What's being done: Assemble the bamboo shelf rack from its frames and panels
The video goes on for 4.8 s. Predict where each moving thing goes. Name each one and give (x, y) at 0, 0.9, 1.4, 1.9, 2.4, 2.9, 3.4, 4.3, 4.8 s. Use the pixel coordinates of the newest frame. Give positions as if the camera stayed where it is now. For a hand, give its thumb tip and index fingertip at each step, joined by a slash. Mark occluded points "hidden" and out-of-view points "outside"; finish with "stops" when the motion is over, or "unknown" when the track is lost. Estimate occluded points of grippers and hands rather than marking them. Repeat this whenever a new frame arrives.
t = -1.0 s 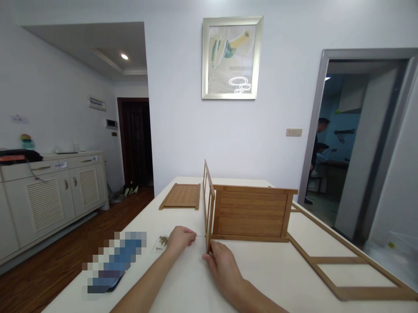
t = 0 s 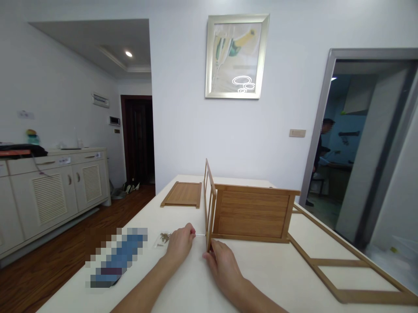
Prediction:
right hand: (209, 254)/(206, 251) (209, 255)/(205, 250) (208, 256)/(205, 252) (207, 256)/(205, 249) (208, 256)/(206, 252) (208, 256)/(206, 252) (208, 257)/(206, 253) (204, 262)/(205, 256) (203, 263)/(204, 256)

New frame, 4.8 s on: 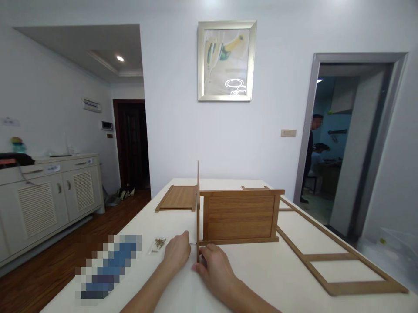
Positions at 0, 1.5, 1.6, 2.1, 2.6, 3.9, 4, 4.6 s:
bamboo shelf panel: (240, 217) (240, 217) (240, 217) (240, 217) (240, 217) (245, 225) stops
left hand: (182, 242)/(187, 242) (188, 241)/(191, 243) (188, 241)/(191, 244) (180, 244)/(189, 241) (185, 241)/(189, 240) (199, 246)/(199, 245) (198, 246)/(199, 246) (196, 242)/(193, 234)
right hand: (198, 266)/(198, 259) (200, 264)/(199, 258) (199, 264)/(199, 259) (200, 262)/(200, 258) (198, 262)/(200, 249) (285, 230)/(279, 225) (286, 230)/(280, 224) (296, 241)/(290, 243)

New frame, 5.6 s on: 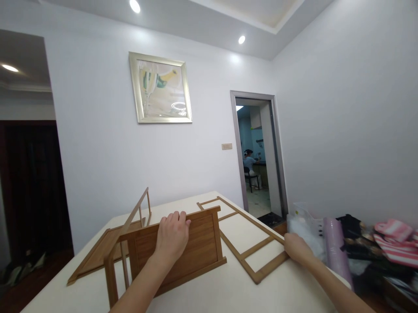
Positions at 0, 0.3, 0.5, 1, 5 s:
bamboo shelf panel: (179, 252) (174, 256) (172, 258) (167, 262) (163, 267)
bamboo ladder-like side frame: (240, 233) (239, 233) (235, 227) (216, 227) (210, 233)
left hand: (186, 219)/(185, 220) (182, 222)/(182, 224) (180, 223)/(181, 226) (176, 226)/(176, 229) unknown
right hand: (290, 242)/(285, 245) (284, 239)/(280, 240) (274, 226)/(272, 225) (235, 212)/(234, 205) (227, 280)/(227, 287)

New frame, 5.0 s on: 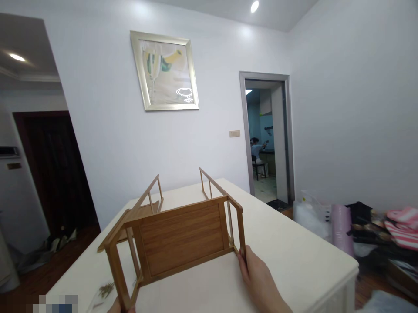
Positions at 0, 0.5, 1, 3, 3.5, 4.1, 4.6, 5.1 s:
bamboo shelf panel: (184, 240) (183, 237) (183, 237) (183, 237) (184, 236) (183, 231) (182, 231) (183, 236)
bamboo ladder-like side frame: (223, 215) (223, 211) (221, 210) (222, 215) (225, 213) (228, 210) (227, 207) (226, 208)
right hand: (240, 254)/(240, 259) (237, 256)/(238, 252) (235, 255)/(237, 253) (240, 251)/(240, 240) unknown

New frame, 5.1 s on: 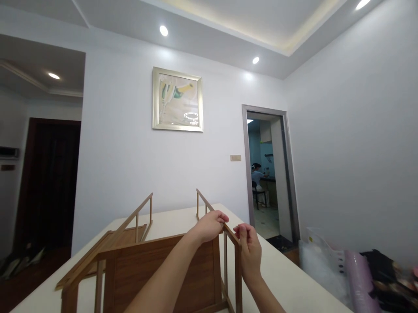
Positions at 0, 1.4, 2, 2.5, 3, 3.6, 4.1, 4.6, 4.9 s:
bamboo ladder-like side frame: (220, 243) (222, 250) (223, 249) (223, 249) (223, 250) (228, 249) (228, 251) stops
left hand: (222, 228)/(229, 222) (224, 237)/(226, 225) (227, 234)/(232, 222) (228, 232)/(233, 225) (229, 229)/(232, 222) (228, 229)/(228, 227) (229, 230)/(228, 225) (224, 233)/(224, 229) (222, 230)/(225, 231)
right hand: (241, 224)/(236, 227) (241, 224)/(236, 227) (235, 227)/(231, 227) (234, 228)/(231, 224) (233, 230)/(231, 224) (243, 223)/(229, 223) (233, 226)/(227, 225) stops

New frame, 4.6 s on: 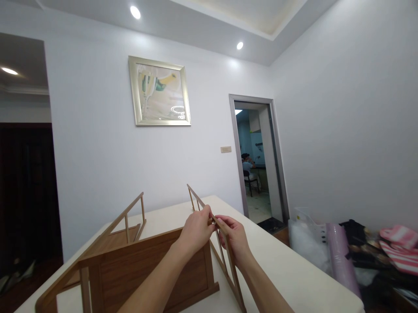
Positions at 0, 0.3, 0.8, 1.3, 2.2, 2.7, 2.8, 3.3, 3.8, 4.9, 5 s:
left hand: (213, 223)/(212, 219) (210, 221)/(213, 222) (209, 219)/(212, 221) (211, 218)/(212, 222) (204, 224)/(210, 220) (205, 223)/(215, 221) (205, 223)/(216, 222) (205, 223)/(215, 221) (207, 226)/(215, 221) (230, 291)/(224, 272) (230, 291)/(225, 272)

